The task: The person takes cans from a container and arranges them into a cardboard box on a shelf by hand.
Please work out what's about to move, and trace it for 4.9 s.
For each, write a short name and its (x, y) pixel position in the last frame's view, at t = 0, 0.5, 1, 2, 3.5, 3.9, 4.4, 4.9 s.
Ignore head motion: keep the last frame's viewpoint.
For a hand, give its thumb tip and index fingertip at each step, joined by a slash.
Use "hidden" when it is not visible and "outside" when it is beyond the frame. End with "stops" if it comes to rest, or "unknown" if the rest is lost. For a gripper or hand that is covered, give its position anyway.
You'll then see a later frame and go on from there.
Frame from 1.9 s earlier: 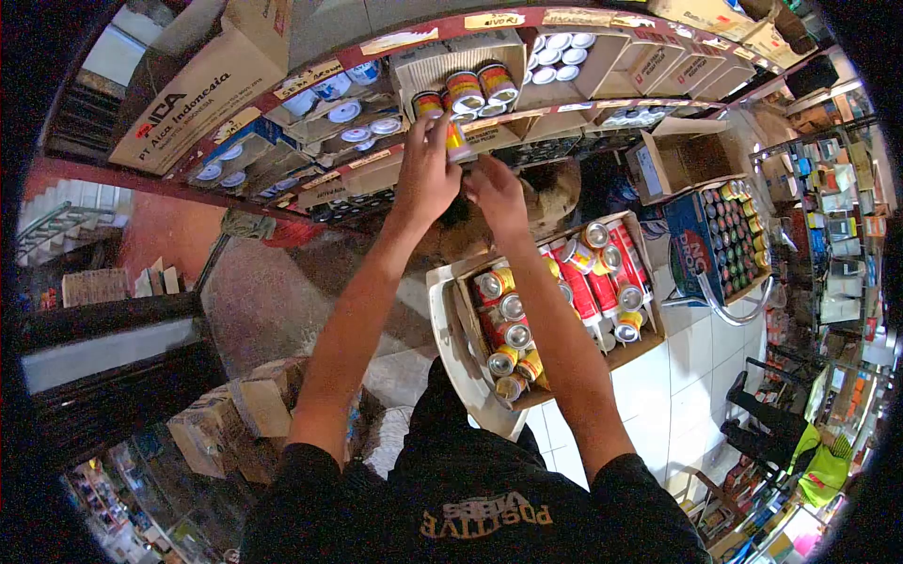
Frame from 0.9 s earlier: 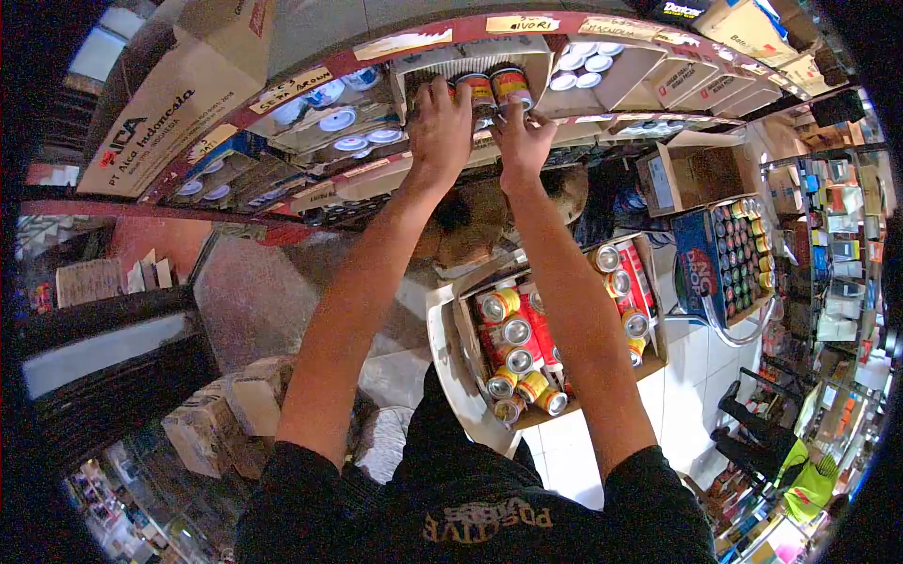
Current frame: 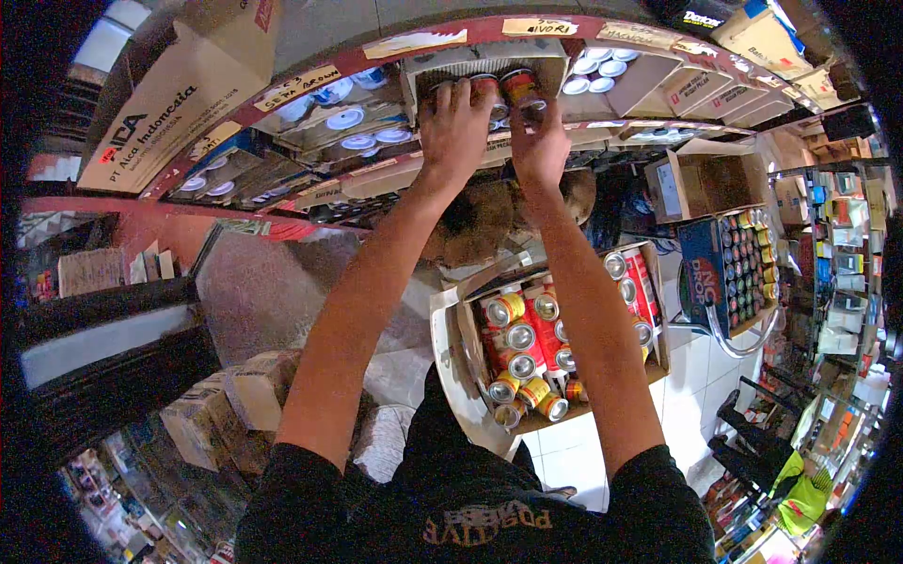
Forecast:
left hand: (481, 112)/(484, 91) (479, 112)/(485, 88) (478, 112)/(482, 83) (473, 108)/(479, 83) (462, 156)/(461, 135) (444, 155)/(440, 134) (445, 156)/(439, 128) (444, 167)/(439, 140)
right hand: (517, 110)/(542, 102) (519, 106)/(540, 94) (526, 110)/(529, 79) (523, 132)/(538, 87) (504, 153)/(500, 126) (509, 180)/(504, 152) (498, 171)/(494, 139) (470, 163)/(463, 123)

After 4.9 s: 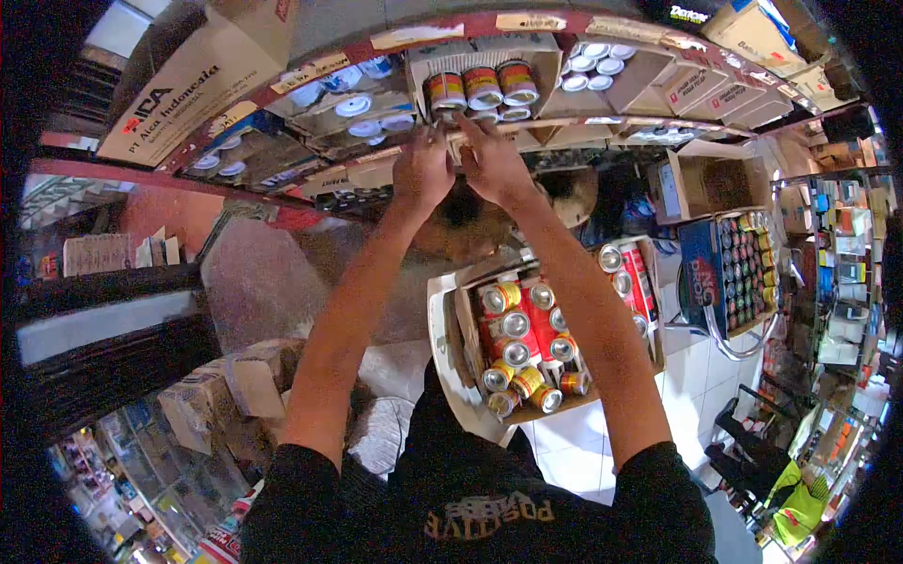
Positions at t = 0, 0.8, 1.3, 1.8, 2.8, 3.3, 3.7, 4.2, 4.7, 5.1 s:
small yellow can with silver lid: (502, 402) (502, 402) (505, 406) (506, 408) (466, 424) (469, 411) (536, 410) (559, 406) (565, 275) (476, 104)
left hand: (445, 155)/(441, 129) (500, 388)/(494, 369) (507, 426)/(501, 396) (509, 421)/(501, 394) (453, 433)/(456, 421) (460, 423)/(456, 408) (536, 425)/(527, 415) (587, 406)/(554, 395) (571, 323)/(542, 293) (490, 171)/(461, 129)
right hand: (469, 151)/(463, 113) (557, 361)/(558, 348) (590, 402)/(591, 392) (586, 401)/(601, 379) (572, 393)/(583, 377) (570, 396)/(587, 380) (583, 401)/(595, 378) (600, 396)/(597, 379) (578, 293)/(571, 259) (473, 110)/(483, 99)

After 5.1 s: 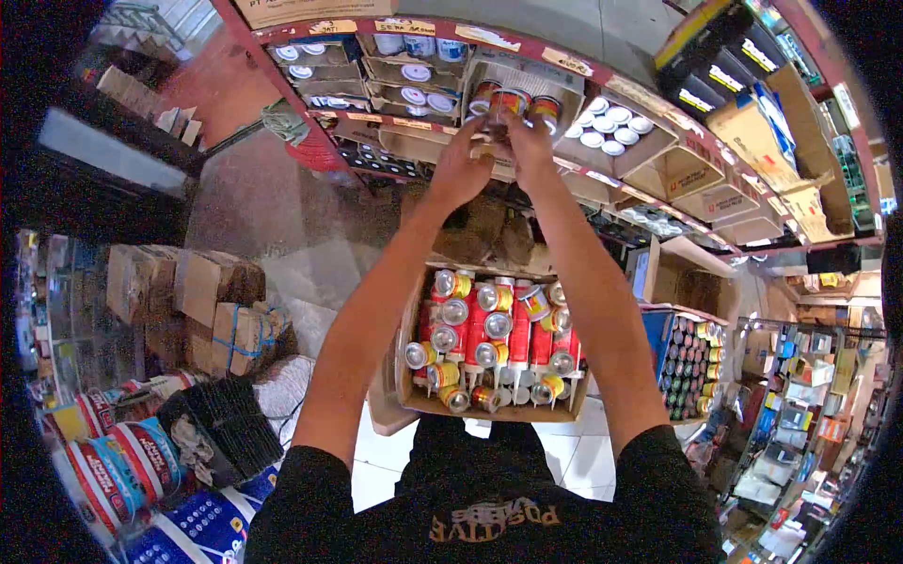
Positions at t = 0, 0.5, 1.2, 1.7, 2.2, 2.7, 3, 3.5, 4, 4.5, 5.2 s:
small yellow can with silver lid: (505, 110) (484, 86) stops
small orange and red can: (487, 399) (487, 399) (487, 399) (487, 399) (487, 399) (491, 399) (495, 402) (503, 387) (537, 173) (515, 93) (519, 96)
left hand: (492, 155)/(485, 117) (473, 123)/(473, 94) (465, 134)/(466, 101) (485, 137)/(486, 101) (444, 220)/(453, 198) (488, 395)/(484, 388) (490, 399)/(487, 391) (490, 388)/(493, 380) (475, 166)/(475, 152) (489, 122)/(496, 78) (481, 129)/(487, 88)
right hand: (501, 111)/(512, 111) (490, 97)/(495, 84) (498, 106)/(496, 77) (500, 113)/(499, 77) (508, 176)/(513, 148) (499, 383)/(497, 373) (492, 416)/(487, 393) (507, 392)/(519, 383) (552, 181)/(541, 178) (510, 94)/(524, 92) (530, 114)/(535, 94)

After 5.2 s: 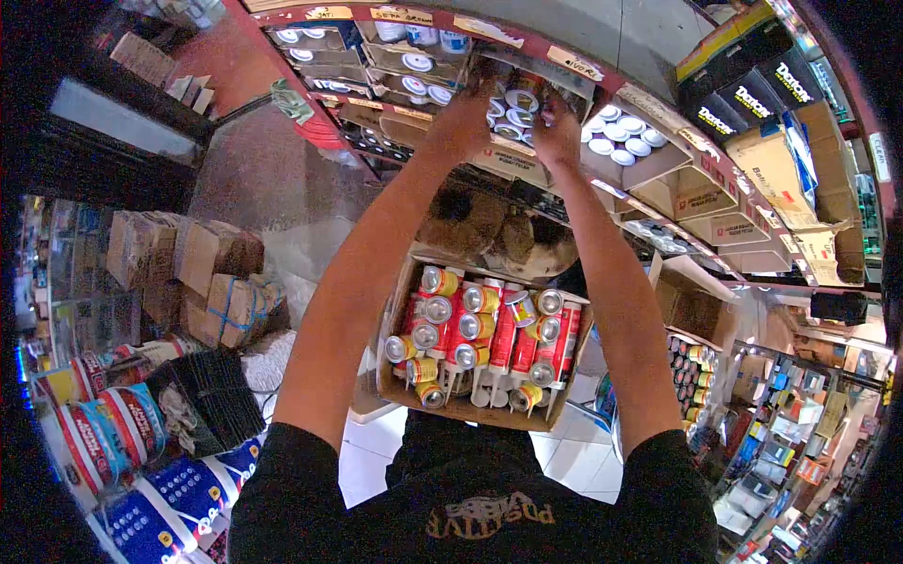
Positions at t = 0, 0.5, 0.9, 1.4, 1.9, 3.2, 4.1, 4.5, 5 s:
small yellow can with silver lid: (488, 79) (495, 81) (494, 81) (515, 86) (507, 83) stops
small orange and red can: (523, 94) (524, 92) (531, 92) (545, 99) (546, 100) (546, 100) (546, 100) (538, 97) (527, 94)
small yellow can with barcode: (521, 309) (521, 309) (521, 309) (521, 309) (521, 309) (519, 311) (553, 208) (560, 139) (557, 106)
left hand: (479, 127)/(490, 84) (468, 148)/(474, 104) (486, 122)/(485, 79) (507, 128)/(524, 78) (502, 166)/(505, 121) (528, 321)/(507, 287) (551, 157)/(561, 121) (529, 125)/(558, 105) (513, 108)/(536, 75)
right hand: (534, 115)/(542, 94) (548, 132)/(553, 97) (544, 139)/(532, 93) (561, 146)/(565, 108) (574, 173)/(579, 133) (562, 398)/(568, 380) (566, 216)/(560, 211) (569, 148)/(567, 144) (554, 106)/(561, 110)

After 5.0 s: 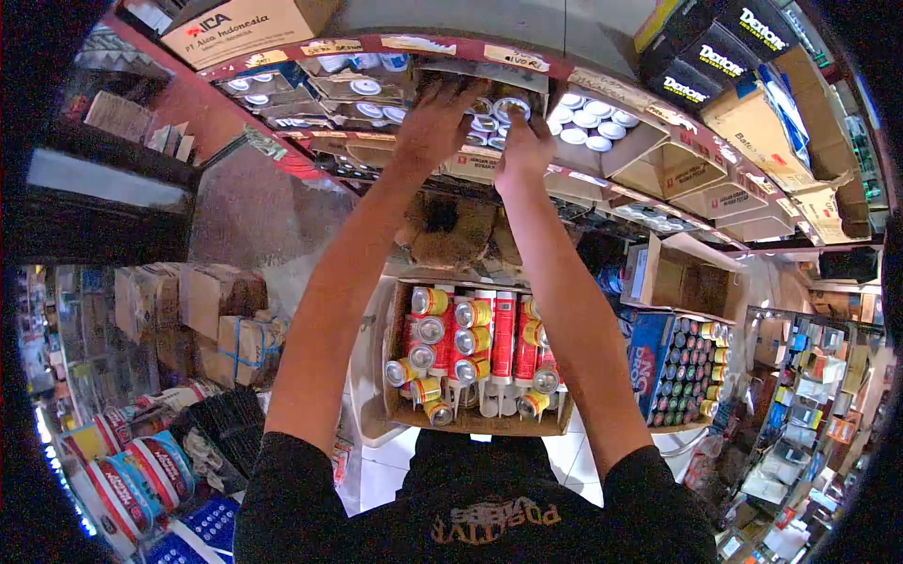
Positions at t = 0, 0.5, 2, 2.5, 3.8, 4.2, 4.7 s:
left hand: (466, 117)/(483, 78) (460, 122)/(480, 84) (458, 122)/(484, 87) (455, 124)/(483, 90) (426, 356)/(415, 321) (424, 411)/(414, 385) (420, 412)/(415, 390)
right hand: (507, 107)/(518, 108) (513, 127)/(527, 112) (520, 127)/(514, 113) (517, 126)/(519, 126) (549, 352)/(555, 333) (521, 397)/(534, 372) (533, 405)/(558, 386)

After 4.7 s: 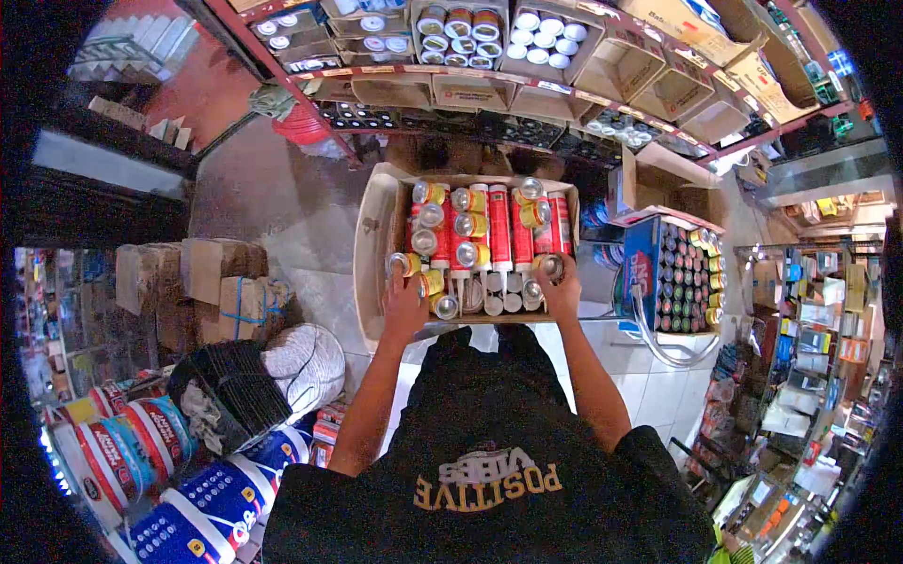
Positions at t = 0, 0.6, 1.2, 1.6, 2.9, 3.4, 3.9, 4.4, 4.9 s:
small yellow can with silver lid: (550, 266) (520, 298) (526, 333) (522, 345) (300, 339) (282, 287) (210, 236) (211, 198) (239, 85)
left hand: (425, 297)/(419, 272) (485, 324)/(468, 289) (526, 342)/(507, 311) (521, 353)/(509, 318) (314, 338)/(312, 318) (297, 289)/(299, 273) (230, 241)/(238, 232) (223, 203)/(237, 206) (247, 102)/(259, 98)
right hand: (535, 270)/(557, 251) (521, 285)/(521, 278) (527, 325)/(521, 308) (513, 332)/(501, 321) (320, 334)/(320, 314) (303, 286)/(309, 274) (222, 252)/(236, 229) (220, 218)/(237, 192) (249, 110)/(264, 83)

